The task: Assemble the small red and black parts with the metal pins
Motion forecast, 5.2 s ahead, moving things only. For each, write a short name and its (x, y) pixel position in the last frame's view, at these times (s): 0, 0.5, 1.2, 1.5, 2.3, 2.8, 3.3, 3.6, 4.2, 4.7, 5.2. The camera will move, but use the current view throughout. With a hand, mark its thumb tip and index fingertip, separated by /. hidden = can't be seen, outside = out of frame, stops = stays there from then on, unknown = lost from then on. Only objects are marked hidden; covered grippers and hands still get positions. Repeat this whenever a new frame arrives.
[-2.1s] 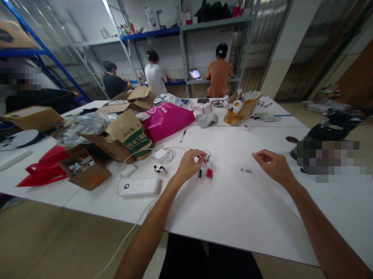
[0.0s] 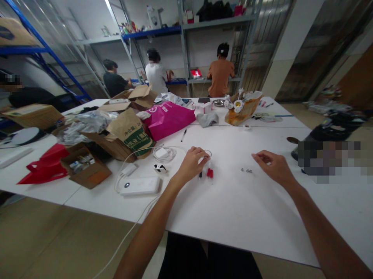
small red plastic part: hidden hidden hidden hidden hidden hidden (199, 155) (197, 153) (226, 172) stops
left hand: (209, 158)/(210, 159) (209, 161)/(209, 160) (208, 160)/(207, 158) (207, 159)/(207, 159) (201, 158)/(203, 155) (202, 158)/(202, 157) (204, 159)/(202, 156) (203, 154)/(204, 152) (228, 176)/(228, 172) (226, 173)/(227, 170) (224, 170)/(226, 176)
right hand: (253, 156)/(256, 159) (253, 157)/(255, 159) (253, 156)/(255, 159) (253, 156)/(256, 159) (253, 157)/(255, 159) (252, 157)/(254, 160) (252, 157)/(255, 159) (252, 157)/(255, 159) (229, 174)/(229, 176) (231, 169)/(234, 177) (231, 171)/(230, 176)

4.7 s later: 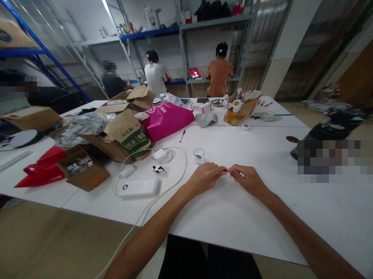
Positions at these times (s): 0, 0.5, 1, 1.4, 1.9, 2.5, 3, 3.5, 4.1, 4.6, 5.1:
small red plastic part: (226, 170) (226, 171) (225, 173) (227, 170) (226, 169) (223, 174) (225, 168) (224, 171) (224, 168) (225, 167) (221, 160)
left hand: (225, 174)/(226, 171) (223, 170)/(225, 176) (225, 168)/(225, 181) (225, 173)/(228, 172) (224, 174)/(225, 171) (224, 170)/(222, 180) (224, 172)/(226, 169) (222, 171)/(224, 174) (223, 165)/(224, 176) (224, 168)/(225, 171) (222, 164)/(218, 164)
right hand: (230, 170)/(233, 178) (230, 171)/(229, 176) (231, 171)/(231, 178) (231, 169)/(233, 177) (230, 167)/(233, 178) (229, 175)/(228, 178) (229, 166)/(231, 179) (227, 170)/(227, 178) (228, 171)/(225, 168) (230, 168)/(227, 166) (248, 152)/(249, 151)

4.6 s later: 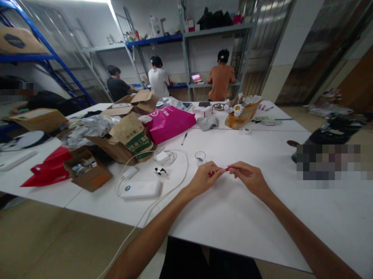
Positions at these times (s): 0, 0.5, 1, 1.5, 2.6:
small red plastic part: (226, 170) (222, 163) (222, 176) hidden (214, 179)
small metal pin: hidden (249, 154) (256, 173) stops
left hand: (225, 171)/(226, 173) (223, 166)/(219, 167) (225, 181)/(229, 174) (226, 189)/(221, 187) (199, 153)/(200, 152)
right hand: (231, 170)/(228, 169) (249, 155)/(250, 154) (257, 172)/(258, 173) (253, 177)/(256, 178) (272, 150)/(270, 156)

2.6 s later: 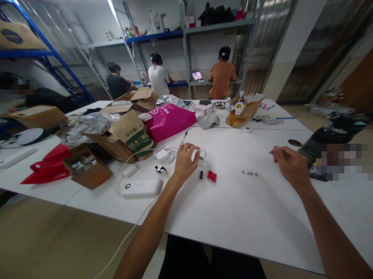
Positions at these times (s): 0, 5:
left hand: (200, 152)/(200, 150) (218, 164)/(219, 168)

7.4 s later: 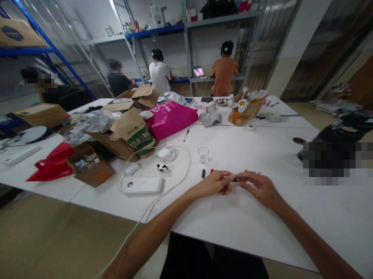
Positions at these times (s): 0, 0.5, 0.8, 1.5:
small black plastic part: (236, 180) (234, 180) (230, 174) (225, 170)
small metal pin: hidden (237, 180) (241, 174) (264, 171)
left hand: (238, 178)/(239, 185) (239, 180)/(233, 182) (231, 168)/(230, 178) (232, 173)/(232, 170)
right hand: (238, 184)/(235, 178) (237, 182)/(237, 180) (243, 179)/(244, 176) (266, 172)/(266, 170)

